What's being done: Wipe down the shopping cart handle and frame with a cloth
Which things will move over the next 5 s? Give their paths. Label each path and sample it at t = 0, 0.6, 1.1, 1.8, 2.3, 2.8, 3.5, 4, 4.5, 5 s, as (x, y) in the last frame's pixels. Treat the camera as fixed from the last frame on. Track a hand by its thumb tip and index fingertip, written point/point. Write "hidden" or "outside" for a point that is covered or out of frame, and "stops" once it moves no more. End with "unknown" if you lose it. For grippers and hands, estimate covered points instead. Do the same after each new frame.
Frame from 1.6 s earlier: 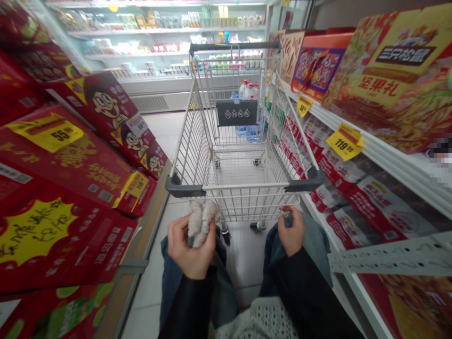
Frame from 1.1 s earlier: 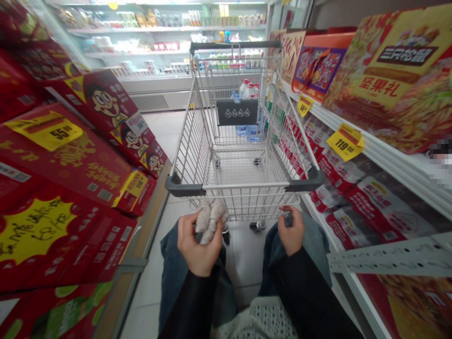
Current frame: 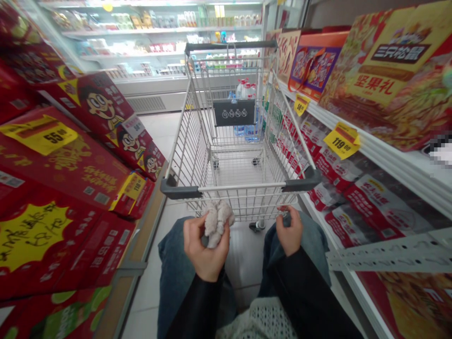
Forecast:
light grey cloth: (218, 221) (221, 222) (218, 223) (222, 226) (234, 220) (236, 218) (239, 222) (237, 222) (246, 217) (251, 221)
left hand: (225, 222)/(212, 217) (228, 221)/(214, 217) (228, 223)/(214, 218) (230, 225)/(217, 217) (239, 221)/(228, 216) (241, 220)/(231, 212) (244, 221)/(233, 216) (243, 221)/(232, 216) (253, 220)/(242, 214) (255, 221)/(247, 214)
right hand: (282, 215)/(280, 209) (282, 215)/(281, 209) (281, 214)/(279, 210) (276, 209)/(277, 210) (277, 208)/(278, 209) (277, 208)/(279, 211) (283, 208)/(282, 203) stops

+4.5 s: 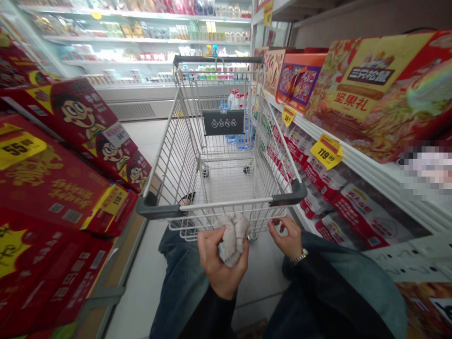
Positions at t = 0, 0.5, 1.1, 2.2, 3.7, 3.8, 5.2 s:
light grey cloth: (233, 237) (239, 241) (243, 240) (253, 237) (261, 235) (263, 235) (275, 232)
left hand: (241, 239)/(229, 234) (243, 240)/(235, 233) (247, 241)/(238, 231) (259, 238)/(251, 230) (266, 237)/(258, 228) (267, 237)/(259, 228) (278, 238)/(272, 226)
right hand: (271, 223)/(272, 224) (271, 223)/(272, 224) (291, 214)/(291, 211) (281, 215)/(280, 215) (282, 217)/(278, 217) (281, 217)/(278, 216) (291, 218)/(279, 217)

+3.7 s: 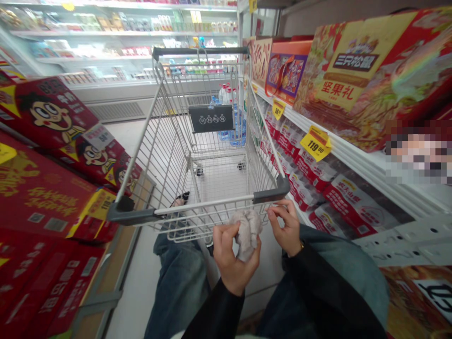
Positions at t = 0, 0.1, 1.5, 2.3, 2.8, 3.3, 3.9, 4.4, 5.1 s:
light grey cloth: (246, 234) (249, 233) (261, 229) (268, 228) (270, 226) (270, 227) (268, 231) (263, 234) (259, 236)
left hand: (252, 235)/(243, 227) (253, 234)/(244, 226) (265, 234)/(258, 223) (273, 233)/(265, 221) (275, 233)/(268, 220) (275, 233)/(269, 219) (269, 239)/(265, 225) (266, 241)/(261, 227) (261, 242)/(257, 232)
right hand: (270, 212)/(266, 213) (269, 213)/(265, 212) (278, 213)/(267, 213) (281, 213)/(268, 213) (286, 211)/(270, 209) (286, 215)/(271, 209) (288, 213)/(269, 209) (288, 215)/(270, 209) (274, 212)/(271, 207)

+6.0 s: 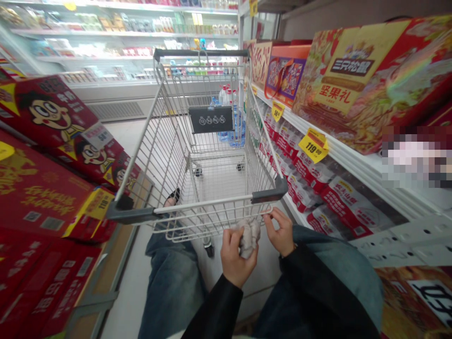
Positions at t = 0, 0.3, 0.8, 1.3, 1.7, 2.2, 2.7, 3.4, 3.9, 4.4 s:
light grey cloth: (248, 236) (247, 238) (242, 240) (238, 239) (236, 240) (231, 241) (227, 241) (225, 241) (220, 243) (219, 243)
left hand: (251, 241)/(246, 232) (250, 242)/(246, 234) (244, 242)/(240, 235) (241, 241)/(236, 234) (238, 243)/(233, 235) (234, 242)/(227, 234) (231, 243)/(224, 235) (228, 244)/(221, 236) (225, 244)/(217, 237) (222, 245)/(215, 238)
right hand: (266, 215)/(261, 218) (266, 216)/(264, 223) (266, 217)/(265, 222) (257, 223)/(252, 222) (255, 224)/(249, 220) (250, 228)/(243, 225) (248, 228)/(241, 223) (244, 231)/(235, 224) (243, 230)/(234, 224) (238, 232)/(229, 225)

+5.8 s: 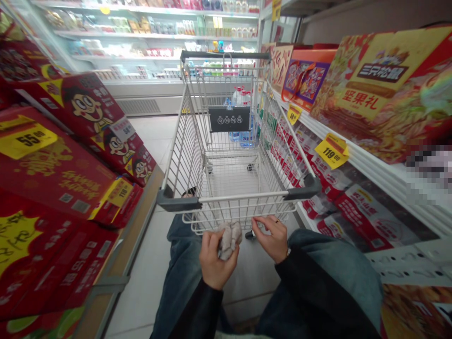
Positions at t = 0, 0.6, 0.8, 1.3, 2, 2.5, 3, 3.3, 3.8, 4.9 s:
light grey cloth: (230, 239) (225, 238) (228, 240) (226, 241) (220, 241) (218, 241) (217, 241) (213, 242) (211, 242) (209, 243)
left hand: (232, 242)/(226, 234) (230, 241)/(223, 234) (233, 242)/(227, 235) (231, 242)/(224, 234) (224, 240)/(215, 236) (223, 242)/(214, 235) (222, 242)/(215, 236) (220, 240)/(212, 237) (217, 241)/(209, 238) (214, 242)/(205, 244)
right hand: (256, 220)/(253, 221) (259, 219)/(256, 221) (260, 219)/(257, 221) (261, 219)/(259, 222) (241, 230)/(237, 222) (241, 225)/(238, 222) (243, 224)/(240, 223) stops

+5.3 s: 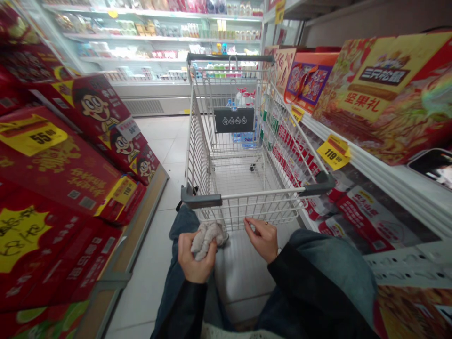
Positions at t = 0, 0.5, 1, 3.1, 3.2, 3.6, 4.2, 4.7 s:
light grey cloth: (208, 238) (207, 238) (196, 235) hidden (200, 232) (206, 231) (213, 235) (222, 232)
left hand: (212, 238)/(202, 237) (209, 238)/(201, 236) (201, 235)/(193, 228) unknown
right hand: (247, 222)/(244, 220) (247, 222)/(245, 220) (248, 222)/(245, 221) (270, 212)/(270, 206) (270, 212)/(270, 206) (270, 214)/(270, 208) stops

